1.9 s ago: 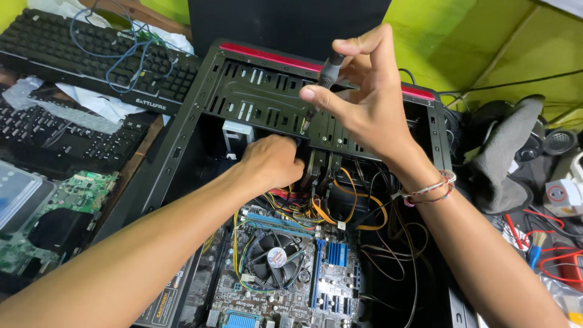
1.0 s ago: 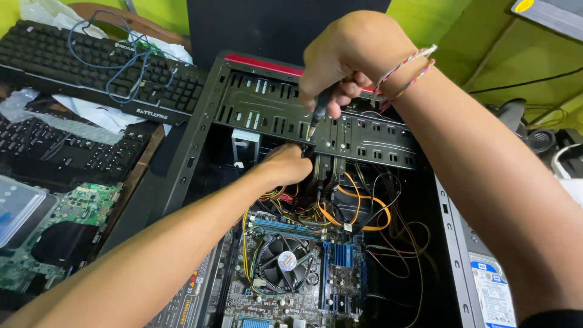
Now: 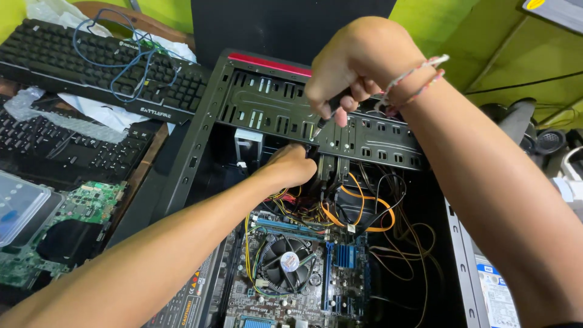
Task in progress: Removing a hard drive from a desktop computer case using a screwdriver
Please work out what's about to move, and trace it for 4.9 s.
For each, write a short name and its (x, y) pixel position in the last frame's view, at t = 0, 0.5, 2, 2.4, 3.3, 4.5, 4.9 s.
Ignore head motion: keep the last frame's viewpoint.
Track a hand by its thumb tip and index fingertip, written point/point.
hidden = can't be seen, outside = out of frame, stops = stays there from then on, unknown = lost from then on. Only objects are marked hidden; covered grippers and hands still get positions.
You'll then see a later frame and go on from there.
black-handled screwdriver: (333, 106) (318, 121) (318, 125) (323, 122) (313, 121) (325, 116) (320, 120)
right hand: (327, 117)/(346, 127) (326, 114)/(343, 118) (327, 121)/(347, 120) (322, 119)/(354, 126) (333, 109)/(340, 91) (332, 103)/(355, 122) (324, 112)/(348, 118)

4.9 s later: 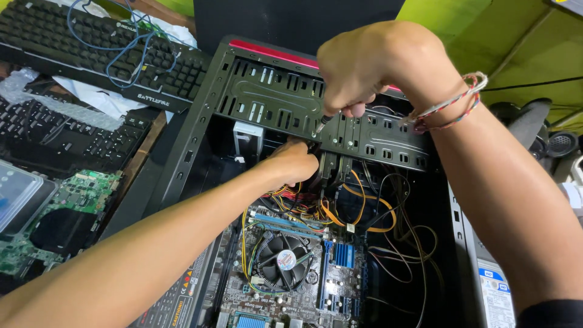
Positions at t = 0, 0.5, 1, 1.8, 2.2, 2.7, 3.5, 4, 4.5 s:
right hand: (331, 110)/(356, 117) (337, 111)/(353, 117) (338, 116)/(345, 112) (318, 104)/(336, 121) (335, 117)/(318, 96) (323, 119)/(348, 115) (299, 133)/(337, 123) (334, 102)/(353, 114) (337, 114)/(349, 118)

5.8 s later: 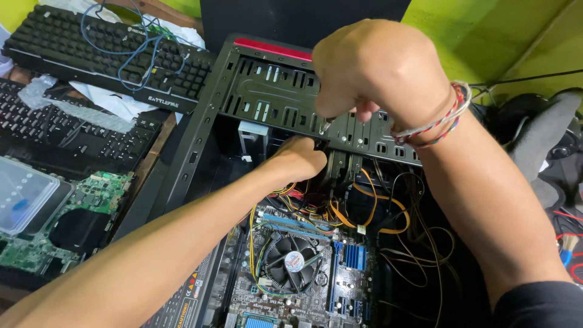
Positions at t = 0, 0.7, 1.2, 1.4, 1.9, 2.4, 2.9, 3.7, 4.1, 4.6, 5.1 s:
black-handled screwdriver: (329, 120) (324, 120) (328, 119) (322, 123) (320, 128) (336, 115) (335, 110) (336, 112) (330, 121) (334, 110) (331, 113)
left hand: (310, 161)/(311, 157) (314, 157)/(313, 159) (313, 157)/(311, 154) (315, 158)/(313, 158) (312, 159)/(310, 158) (312, 159)/(306, 177) (312, 158)/(305, 180) (314, 157)/(304, 180) (311, 158)/(305, 172) stops
right hand: (339, 100)/(358, 118) (348, 116)/(329, 96) (337, 102)/(361, 122) (340, 108)/(359, 120) (326, 120)/(358, 102) (341, 123)/(347, 100) (341, 117)/(327, 115) (340, 119)/(350, 103) (337, 116)/(366, 100) (352, 105)/(345, 106) (334, 120)/(364, 91)

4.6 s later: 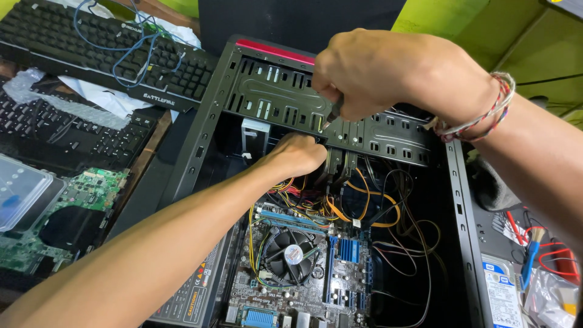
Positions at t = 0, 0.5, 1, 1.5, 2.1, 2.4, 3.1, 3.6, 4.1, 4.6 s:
left hand: (312, 154)/(308, 169) (314, 151)/(308, 168) (312, 155)/(306, 161) (312, 150)/(307, 167) (311, 152)/(308, 155) (311, 151)/(309, 162) (310, 153)/(307, 163) (312, 151)/(309, 167) (308, 150)/(304, 155) (310, 150)/(308, 163)
right hand: (353, 103)/(346, 104) (336, 117)/(363, 90) (339, 113)/(347, 104) (348, 113)/(349, 107) (349, 108)/(366, 123) (345, 106)/(364, 116) (334, 111)/(377, 109) (338, 121)/(365, 102) (328, 109)/(373, 93) (328, 111)/(370, 97)

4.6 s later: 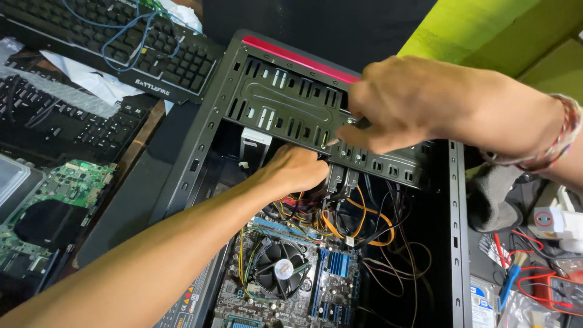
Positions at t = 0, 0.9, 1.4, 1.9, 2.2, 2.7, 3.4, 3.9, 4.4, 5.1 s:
black-handled screwdriver: (350, 129) hidden hidden (337, 131) (338, 135) (331, 141) (327, 148) (335, 140) (340, 138) (337, 147)
left hand: (312, 167)/(309, 180) (317, 170)/(313, 168) (321, 162)/(320, 170) (319, 170)/(310, 180) (318, 168)/(315, 171) (321, 167)/(314, 176) (317, 170)/(311, 180) (320, 171)/(314, 172) (318, 175)/(312, 184) (319, 174)/(313, 182)
right hand: (338, 134)/(384, 123) (348, 143)/(368, 156) (342, 144)/(366, 128) (353, 131)/(358, 120) (365, 130)/(341, 129) (335, 135)/(364, 112) (309, 143)/(344, 104) (352, 131)/(327, 120) (361, 141)/(333, 126) (346, 152)/(333, 112)

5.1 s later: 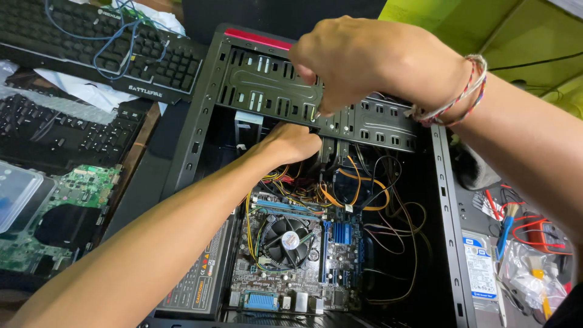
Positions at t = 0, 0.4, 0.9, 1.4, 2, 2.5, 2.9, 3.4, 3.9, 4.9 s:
black-handled screwdriver: (320, 111) (327, 100) (324, 105) (325, 98) (321, 100) (318, 108) (322, 104) (321, 107) (320, 114) (321, 115)
right hand: (328, 114)/(312, 81) (327, 80)/(328, 84) (325, 96)/(361, 100) (340, 97)/(329, 101) (341, 82)/(326, 97) (327, 91)/(305, 82) (335, 103)/(310, 87) (328, 99)/(312, 82) (305, 108)/(348, 107) (302, 105)/(358, 97)

